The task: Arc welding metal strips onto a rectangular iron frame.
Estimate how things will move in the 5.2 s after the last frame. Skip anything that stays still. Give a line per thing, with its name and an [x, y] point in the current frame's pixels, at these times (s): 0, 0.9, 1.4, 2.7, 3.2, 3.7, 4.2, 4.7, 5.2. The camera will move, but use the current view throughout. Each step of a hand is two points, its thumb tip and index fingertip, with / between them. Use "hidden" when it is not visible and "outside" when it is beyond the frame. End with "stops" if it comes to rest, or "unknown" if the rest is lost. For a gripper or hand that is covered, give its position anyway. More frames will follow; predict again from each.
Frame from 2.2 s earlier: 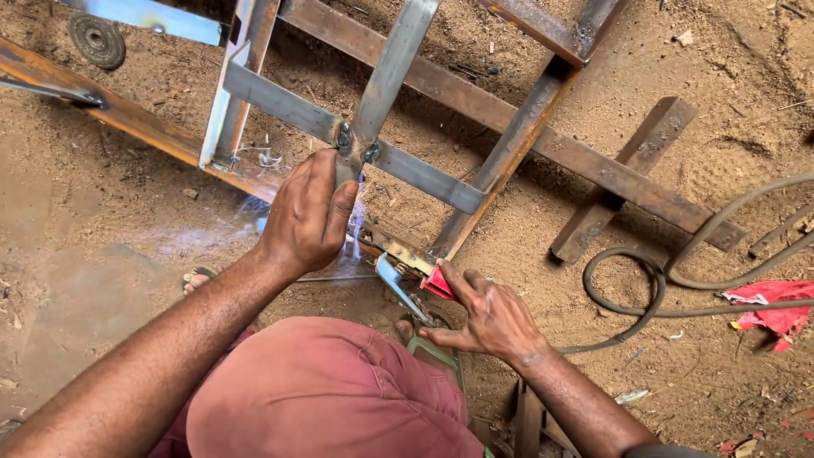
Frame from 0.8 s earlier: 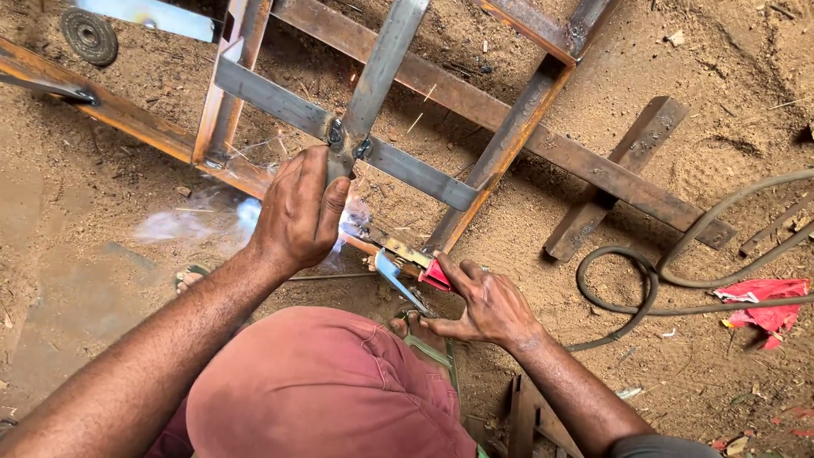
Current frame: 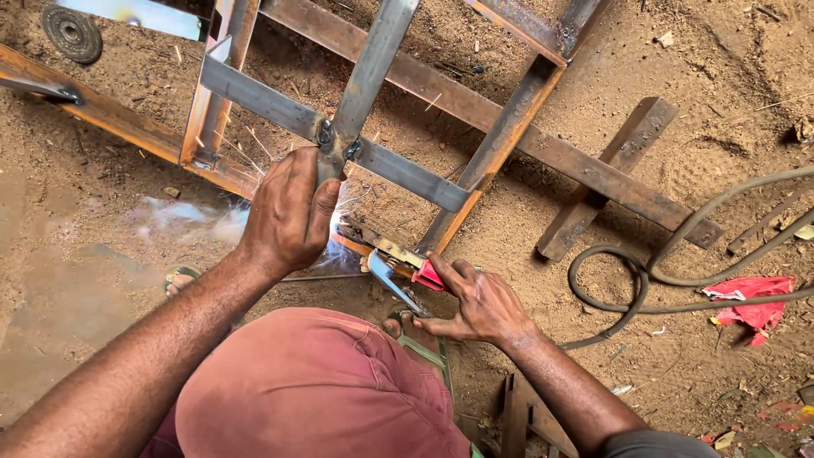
red and blue electrode holder: [407, 261] [404, 258] [380, 283] outside [549, 360] [295, 437] stops
cross-shaped steel strip bracket: [338, 140] [340, 133] [324, 125] [321, 168] [332, 171] [341, 165] [332, 177] [344, 172] [330, 177]
left hand: [334, 180]/[322, 167] [336, 170]/[325, 158] [328, 161]/[322, 146] [345, 191]/[333, 160] [342, 203]/[332, 193] [346, 211]/[346, 207] [337, 220]/[353, 222] [348, 214]/[360, 220] [348, 215]/[360, 222]
right hand: [420, 332]/[436, 252] [407, 330]/[434, 252] [374, 339]/[416, 268] [495, 424]/[499, 423] [522, 324]/[560, 354] [530, 258]/[541, 245] outside outside outside

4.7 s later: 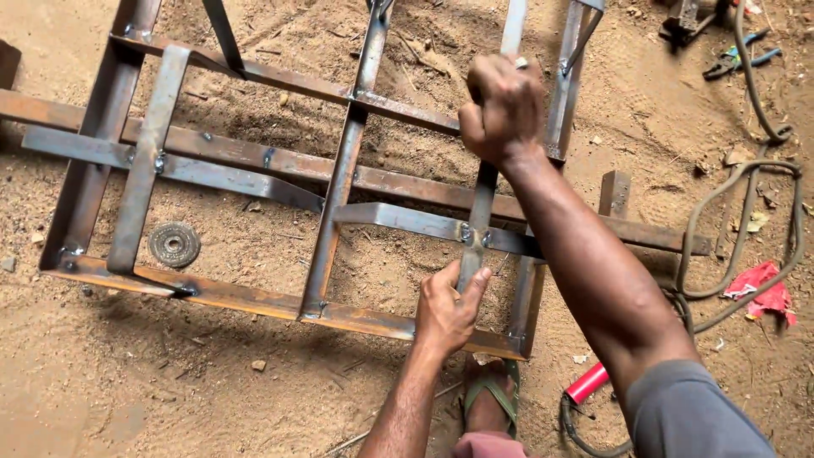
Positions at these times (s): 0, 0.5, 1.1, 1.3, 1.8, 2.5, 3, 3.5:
cross-shaped steel strip bracket: [476, 237] [478, 236] [495, 230] [495, 230] [495, 230] [495, 230] [496, 226] [490, 223]
left hand: [484, 269]/[478, 284] [482, 271]/[476, 288] [463, 169]/[454, 152] [472, 167]/[461, 148] [466, 178]/[465, 163] [449, 271]/[441, 278] [493, 272]/[490, 293] [492, 271]/[485, 282]
right hand: [473, 97]/[481, 100] [488, 105]/[472, 136] [738, 261]/[721, 270] [749, 309]/[730, 321] [677, 182]/[661, 181] [661, 55]/[647, 55] [544, 74]/[545, 89] [506, 285]/[490, 285]

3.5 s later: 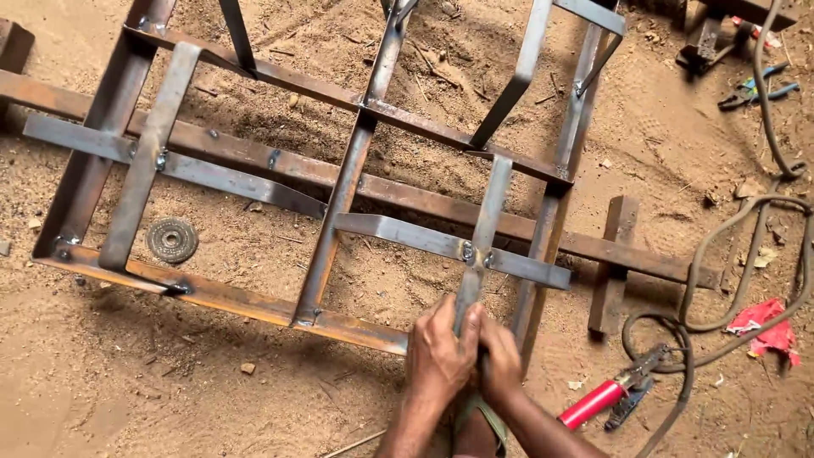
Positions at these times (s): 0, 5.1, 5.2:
red and blue electrode holder: [616, 388] hidden outside
cross-shaped steel strip bracket: [477, 256] [493, 278] [493, 270]
left hand: [474, 308]/[467, 318] [475, 383]/[493, 321] [458, 363]/[482, 316]

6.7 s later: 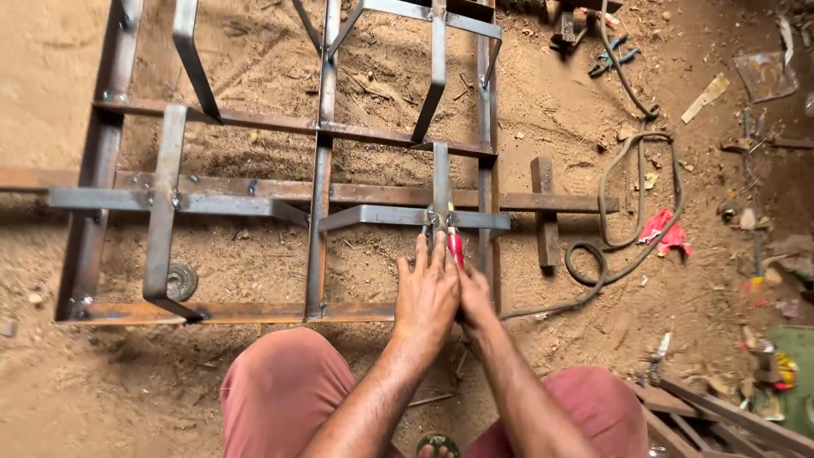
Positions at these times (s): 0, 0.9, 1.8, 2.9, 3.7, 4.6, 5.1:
red and blue electrode holder: [454, 238] [428, 231] [422, 221] [420, 221] [419, 222] [412, 223] [407, 226]
left hand: [439, 285]/[443, 251] [417, 286]/[437, 242] [427, 287]/[449, 236] [421, 287]/[446, 239] [418, 286]/[440, 244] [425, 282]/[442, 243] [421, 290]/[441, 246]
right hand: [453, 265]/[461, 267] [441, 236]/[418, 245] [436, 222]/[412, 230] [433, 223]/[406, 231] [436, 228]/[408, 232] [425, 226]/[400, 227] [423, 229]/[395, 229]

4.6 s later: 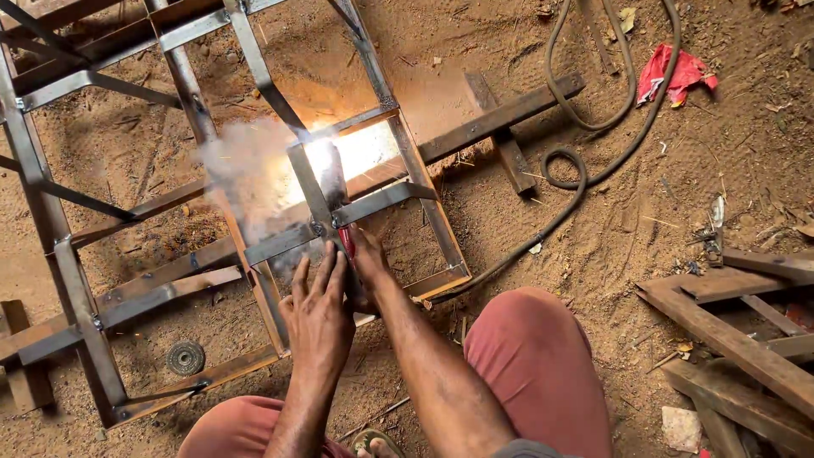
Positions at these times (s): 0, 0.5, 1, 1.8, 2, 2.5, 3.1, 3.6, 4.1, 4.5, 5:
red and blue electrode holder: [342, 223] [342, 226] [357, 212] [578, 260] [641, 250] [702, 333] [622, 286] [642, 314] [598, 289] [601, 296] [602, 298]
long thin welding rod: [378, 416] [378, 416] [378, 416] [378, 416] [368, 389] [343, 321] [312, 240] [317, 203] [403, 216] [385, 216] [387, 213]
cross-shaped steel strip bracket: [326, 224] [325, 225] [327, 221] [327, 202] stops
left hand: [339, 298]/[338, 253] [339, 307]/[340, 255] [337, 302]/[344, 254] [427, 322]/[430, 317] [453, 375]/[449, 378] [465, 312]/[462, 304] [331, 223]/[352, 221] [301, 193]/[322, 186] [356, 209]/[381, 205] [353, 204]/[375, 201] [349, 203]/[369, 200]
right hand: [354, 222]/[336, 230] [355, 225]/[337, 232] [356, 228]/[366, 214] [630, 278]/[619, 251] [619, 276]/[643, 259] [732, 378]/[675, 322] [563, 333]/[707, 287] [597, 365]/[698, 305] [580, 303]/[646, 268] [579, 320]/[632, 266] [575, 324]/[629, 270]

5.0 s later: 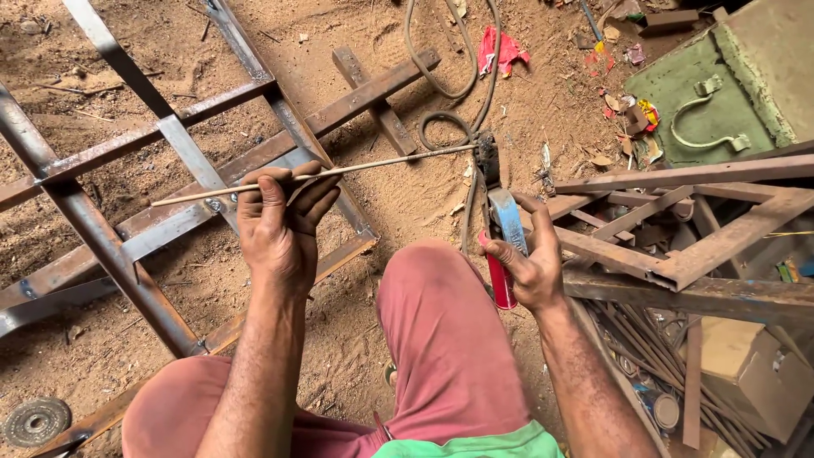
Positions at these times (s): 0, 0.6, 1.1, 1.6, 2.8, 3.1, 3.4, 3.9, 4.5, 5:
red and blue electrode holder: [500, 220] [512, 247] [579, 255] [573, 237] [507, 331] [426, 323] [399, 313] [389, 310] [376, 321] [376, 322]
long thin welding rod: [315, 176] [320, 182] [543, 83] [558, 120] [386, 226] [341, 223] [322, 222] [314, 226] [308, 241] [308, 241]
left hand: [263, 178]/[283, 173] [277, 178]/[299, 173] [288, 136]/[275, 130] [288, 141]/[291, 144] [15, 254]/[21, 250] [26, 264]/[33, 263] [40, 265]/[34, 262] [45, 265]/[43, 266] [37, 269]/[39, 286] [33, 265]/[41, 281]
right hand: [489, 243]/[510, 196] [522, 252]/[512, 211] [596, 269]/[552, 259] [587, 256]/[558, 257] [530, 359]/[523, 316] [439, 346]/[440, 315] [413, 337]/[417, 304] [404, 334]/[408, 302] [394, 345]/[394, 309] [395, 345]/[396, 308]

